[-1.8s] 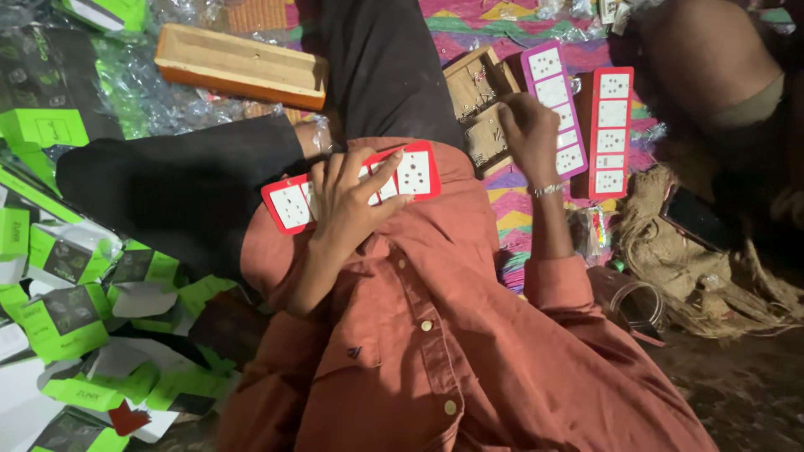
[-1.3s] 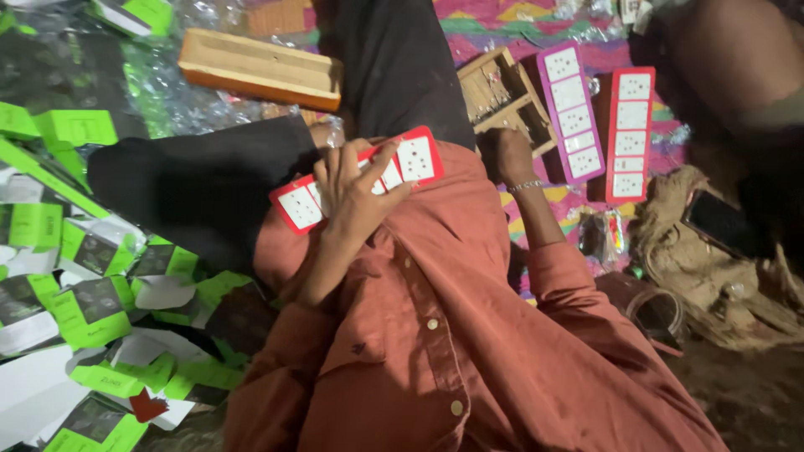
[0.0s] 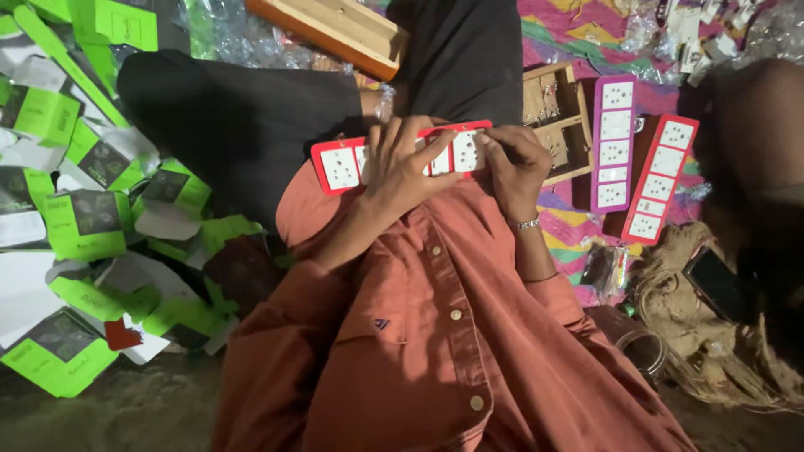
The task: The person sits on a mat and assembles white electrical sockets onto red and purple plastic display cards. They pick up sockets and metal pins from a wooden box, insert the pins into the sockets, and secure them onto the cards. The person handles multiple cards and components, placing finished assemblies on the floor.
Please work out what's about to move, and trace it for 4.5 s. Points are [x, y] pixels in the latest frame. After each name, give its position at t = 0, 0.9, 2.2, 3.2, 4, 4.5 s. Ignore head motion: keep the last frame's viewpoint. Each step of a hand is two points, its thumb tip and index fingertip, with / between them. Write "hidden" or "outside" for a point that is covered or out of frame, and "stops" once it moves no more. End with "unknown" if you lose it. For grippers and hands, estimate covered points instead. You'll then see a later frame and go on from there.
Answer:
red socket panel with white sockets: [403, 157] [402, 157] [393, 160] [395, 100] [400, 154] [410, 155]
left hand: [456, 174]/[454, 130] [452, 174]/[457, 129] [447, 173]/[457, 133] [419, 138]/[382, 68] [347, 99]/[408, 84] [364, 98]/[415, 91]
right hand: [488, 141]/[488, 133] [488, 146]/[490, 138] [462, 150]/[461, 145] [542, 156]/[546, 144] [545, 146]/[544, 145] [546, 93]/[552, 94]

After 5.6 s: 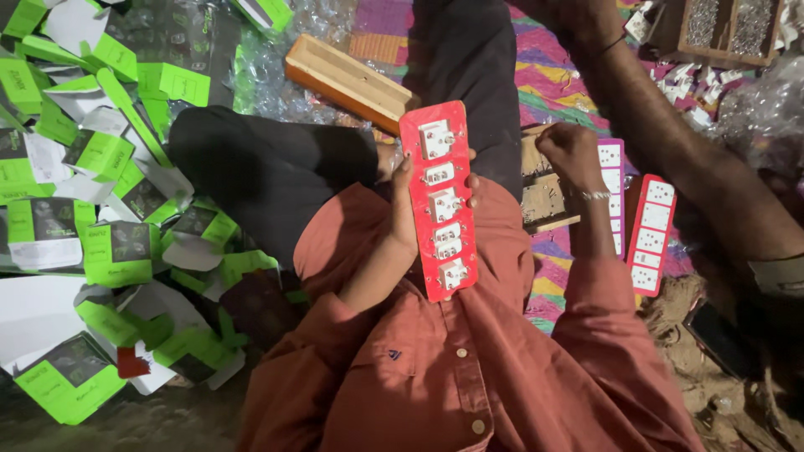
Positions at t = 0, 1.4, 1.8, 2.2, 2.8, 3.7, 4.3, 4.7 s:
left hand: [398, 155]/[457, 146] [409, 165]/[451, 154] stops
right hand: [533, 138]/[537, 137] [464, 146]/[468, 139] [466, 146]/[470, 138] [466, 147]/[472, 137] [472, 148]/[474, 136] [473, 150]/[480, 140] [479, 157]/[484, 138] [484, 179]/[478, 151]

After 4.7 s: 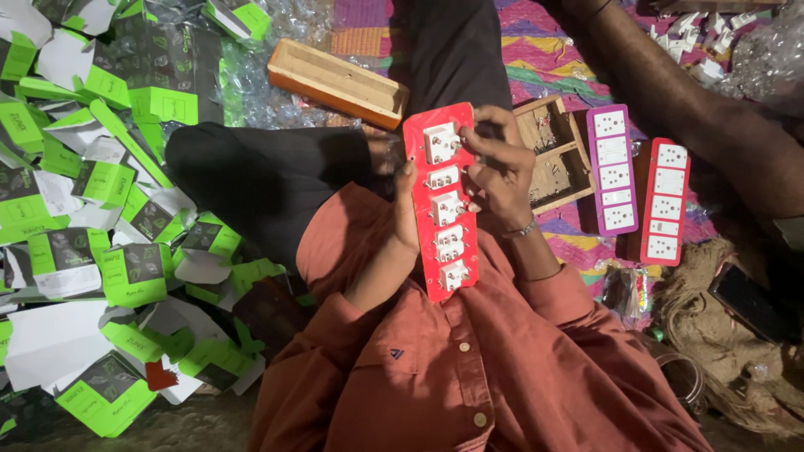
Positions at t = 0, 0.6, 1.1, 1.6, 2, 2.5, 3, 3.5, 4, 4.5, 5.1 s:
red socket panel with white sockets: [442, 203] [445, 208] [443, 209] [446, 209] [448, 210] [445, 213] [440, 217] [437, 216] [391, 172] [396, 192] [402, 197]
left hand: [402, 161]/[458, 144] [406, 165]/[460, 161] [403, 168]/[461, 151] [404, 169]/[462, 159] [409, 170]/[467, 157] [404, 173]/[456, 160] [401, 173]/[456, 165] [395, 176]/[450, 163] [405, 178]/[382, 118] [452, 191]/[428, 134] [448, 188]/[433, 143]
right hand: [477, 165]/[467, 137] [491, 186]/[462, 116] [516, 189]/[479, 133] [509, 198]/[476, 135] [517, 185]/[477, 138] [513, 184]/[460, 138] [507, 164]/[446, 145] [523, 173]/[465, 155] [539, 167]/[545, 166] [533, 177]/[535, 176] [504, 185]/[502, 182]

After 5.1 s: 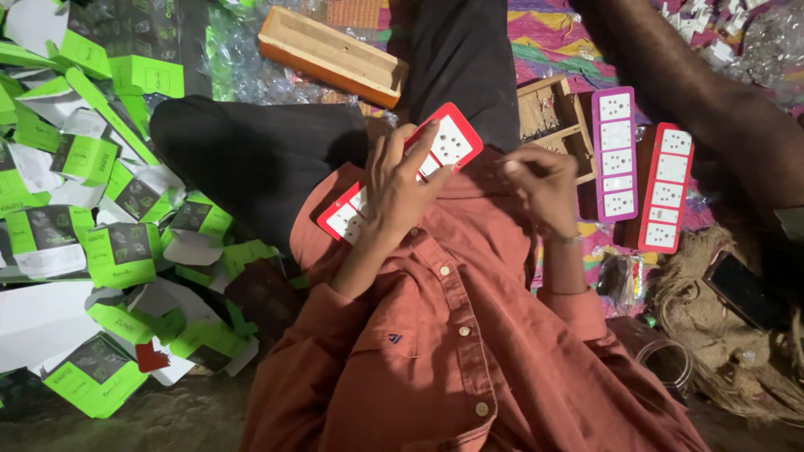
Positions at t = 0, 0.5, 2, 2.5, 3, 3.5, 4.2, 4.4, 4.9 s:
red socket panel with white sockets: [400, 177] [400, 179] [405, 181] [405, 180] [404, 181] [404, 183] [439, 123] [457, 152] [462, 162]
left hand: [447, 168]/[433, 120] [450, 168]/[438, 123] [447, 189]/[466, 167] [449, 188]/[465, 166] [448, 189]/[465, 166] [448, 190]/[463, 168] [458, 126]/[454, 66] [478, 142]/[477, 87] [485, 156]/[490, 107]
right hand: [504, 166]/[502, 164] [473, 161]/[470, 153] [516, 128]/[511, 116] [516, 125]/[511, 117] [517, 117]/[519, 117] [522, 106]/[526, 108] [557, 95]/[557, 83] [518, 110]/[521, 101] [497, 118]/[504, 108]

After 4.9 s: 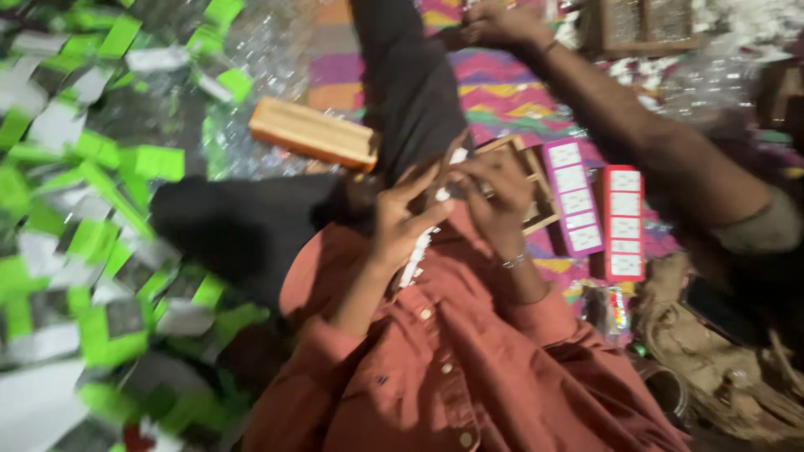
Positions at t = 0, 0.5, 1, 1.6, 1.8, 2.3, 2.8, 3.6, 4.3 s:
red socket panel with white sockets: [431, 213] [423, 218] [426, 222] [413, 204] [413, 200] [440, 200] [413, 197] [416, 204] [419, 204]
left hand: [451, 206]/[448, 165] [440, 212]/[436, 166] [445, 215]/[444, 172] [424, 174]/[426, 141] [413, 176]/[417, 146] [461, 194]/[457, 144] [421, 171]/[416, 131] [412, 170]/[429, 147] [418, 171]/[428, 146]
right hand: [455, 174]/[459, 164] [446, 183]/[453, 170] [449, 179]/[456, 169] [431, 144]/[434, 143] [435, 139]/[429, 142] [476, 158]/[455, 147] [496, 172]/[495, 154] [520, 179]/[509, 173] [525, 187]/[508, 179]

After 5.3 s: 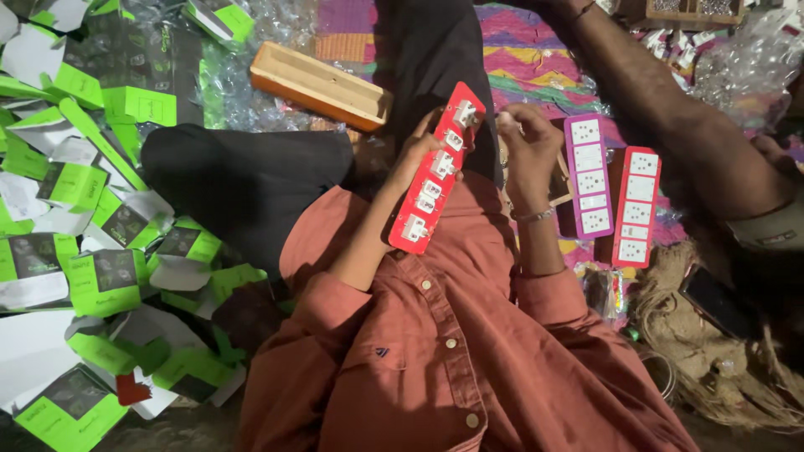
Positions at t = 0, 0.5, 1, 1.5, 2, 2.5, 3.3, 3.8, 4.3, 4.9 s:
right hand: [499, 117]/[501, 113] [465, 104]/[463, 110] [457, 109]/[462, 105] [452, 114]/[461, 102] [452, 103]/[464, 109] [455, 115]/[459, 110] [450, 112]/[457, 111] [449, 107]/[459, 111] [454, 116]/[457, 110] [450, 106]/[460, 112]

